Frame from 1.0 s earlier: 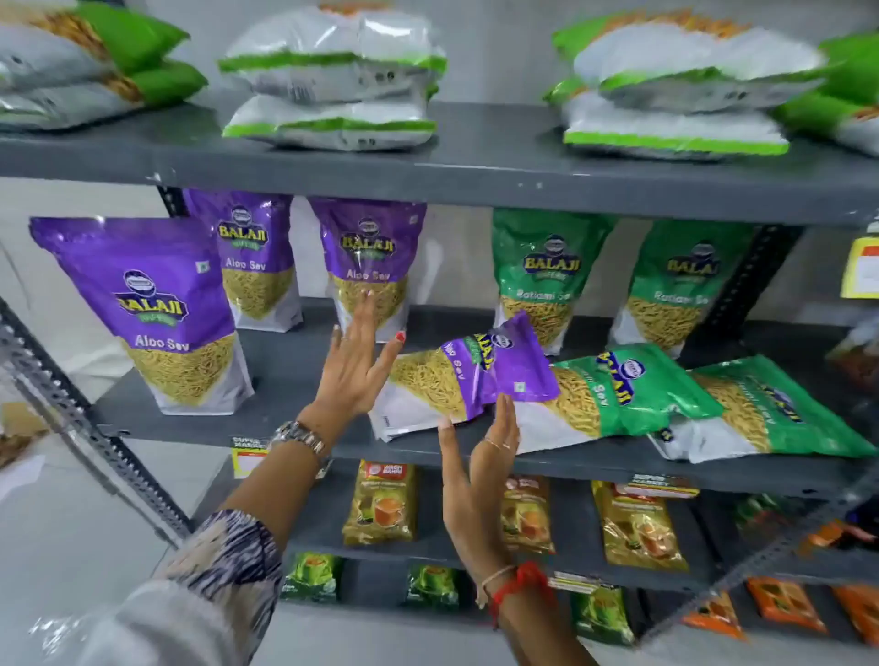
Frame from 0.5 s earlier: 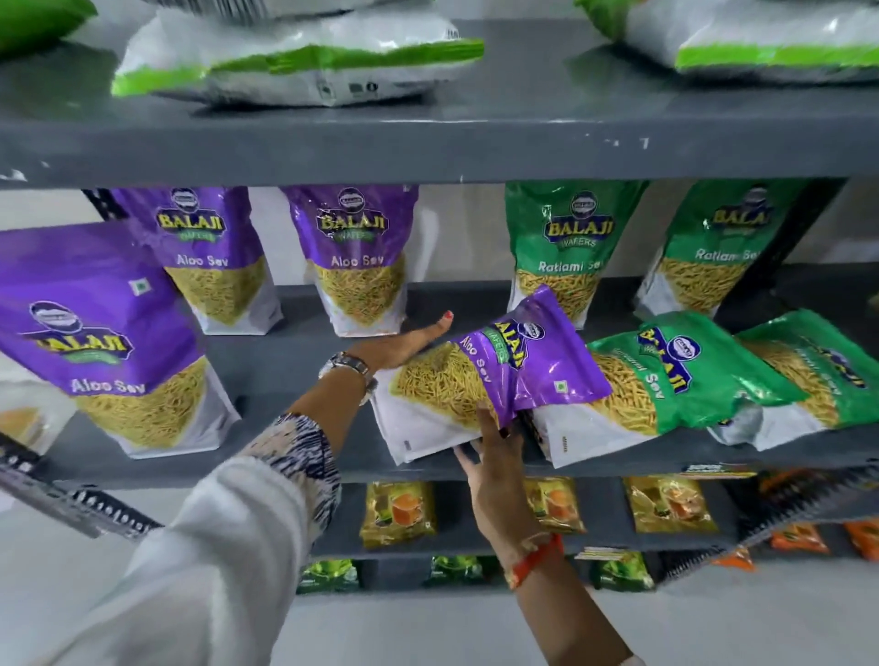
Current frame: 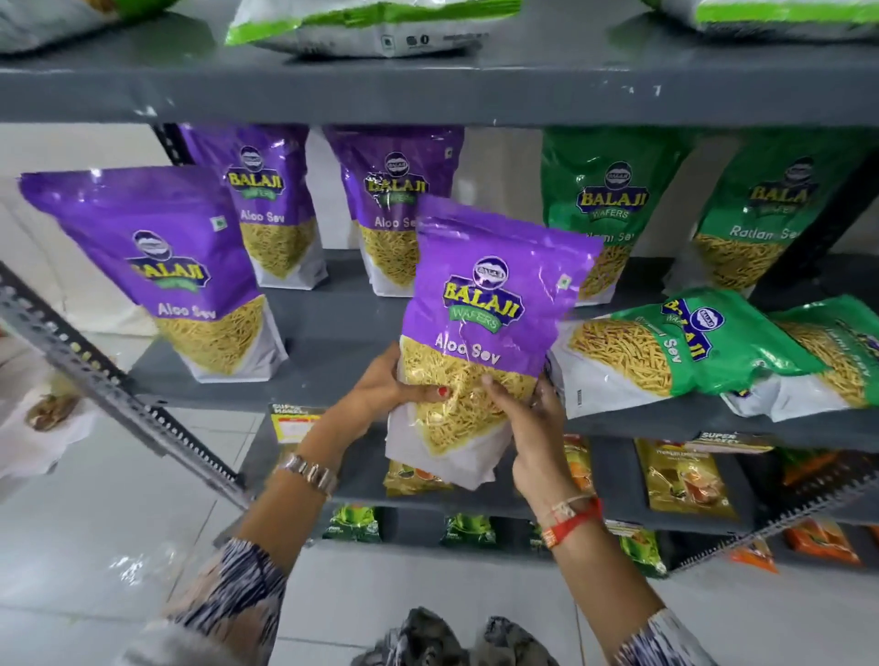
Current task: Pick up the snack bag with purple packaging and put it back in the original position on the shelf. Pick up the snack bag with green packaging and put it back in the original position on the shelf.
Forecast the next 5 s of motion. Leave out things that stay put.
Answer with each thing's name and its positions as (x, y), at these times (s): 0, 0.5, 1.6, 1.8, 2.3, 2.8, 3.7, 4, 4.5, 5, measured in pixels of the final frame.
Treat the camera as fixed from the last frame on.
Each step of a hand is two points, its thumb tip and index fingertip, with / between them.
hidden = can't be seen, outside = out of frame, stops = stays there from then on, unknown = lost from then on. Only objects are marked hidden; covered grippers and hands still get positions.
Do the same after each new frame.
purple Balaji Aloo Sev bag: (478, 336) (431, 314) (373, 292) stops
green Balaji Ratlami Sev bag: (673, 352) (673, 352) (673, 352) (667, 352) (641, 368) (669, 324) (647, 291) stops
green Balaji Ratlami Sev bag: (817, 360) (817, 360) (817, 360) (817, 360) (817, 360) (817, 360) (817, 360) (829, 363) (795, 376) outside
left hand: (448, 406)/(435, 356) (409, 410)/(382, 347) (393, 345)/(366, 324) (553, 331)/(546, 308) (596, 386)/(594, 383) (610, 420)/(595, 358) (620, 364)/(575, 324) (809, 346)/(794, 321) (819, 367)/(805, 368) outside/(845, 411)
right hand: (476, 380)/(502, 359) (453, 382)/(468, 354) (517, 348)/(542, 329) (612, 370)/(656, 379) (617, 406)/(626, 401) (662, 418)/(678, 379) (690, 352)/(726, 319) (814, 381)/(850, 415) (832, 384)/(810, 413) outside

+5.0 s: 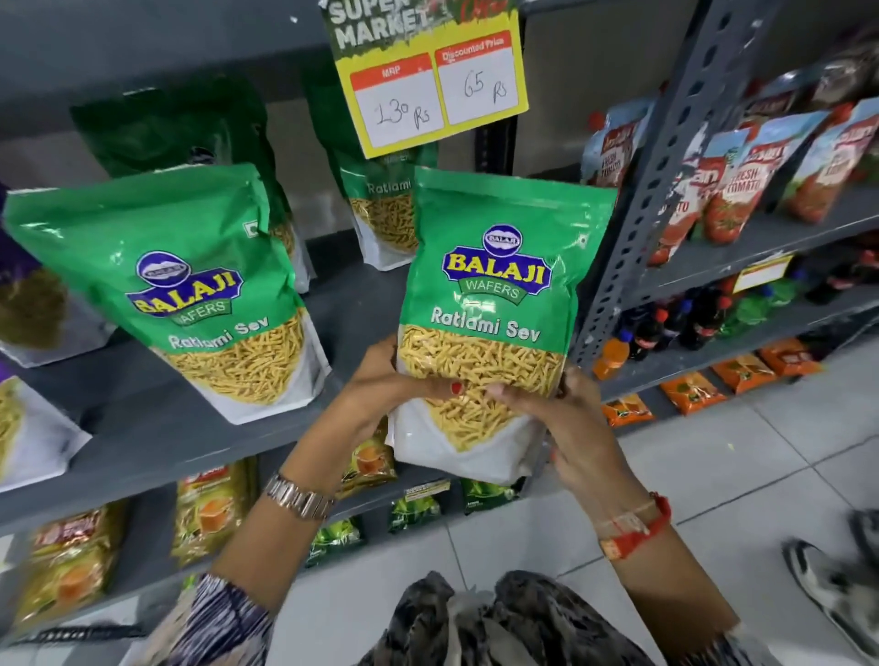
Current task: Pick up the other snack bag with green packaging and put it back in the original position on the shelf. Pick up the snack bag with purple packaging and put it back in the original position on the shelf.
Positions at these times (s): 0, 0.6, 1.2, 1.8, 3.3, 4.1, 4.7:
purple Balaji Aloo Sev bag: (25, 428) (25, 428) (25, 428) (25, 428) (25, 428) outside outside
green Balaji Ratlami Sev bag: (488, 323) (464, 245) (446, 237) (459, 238) (467, 265) stops
left hand: (460, 407)/(447, 350) (441, 333)/(411, 278) (436, 321)/(403, 273) (442, 324)/(395, 281) (186, 376)/(178, 358) outside outside
right hand: (493, 396)/(515, 359) (468, 321)/(489, 276) (452, 311)/(472, 262) (465, 294)/(503, 260) (289, 348)/(322, 315) outside outside/(27, 374)

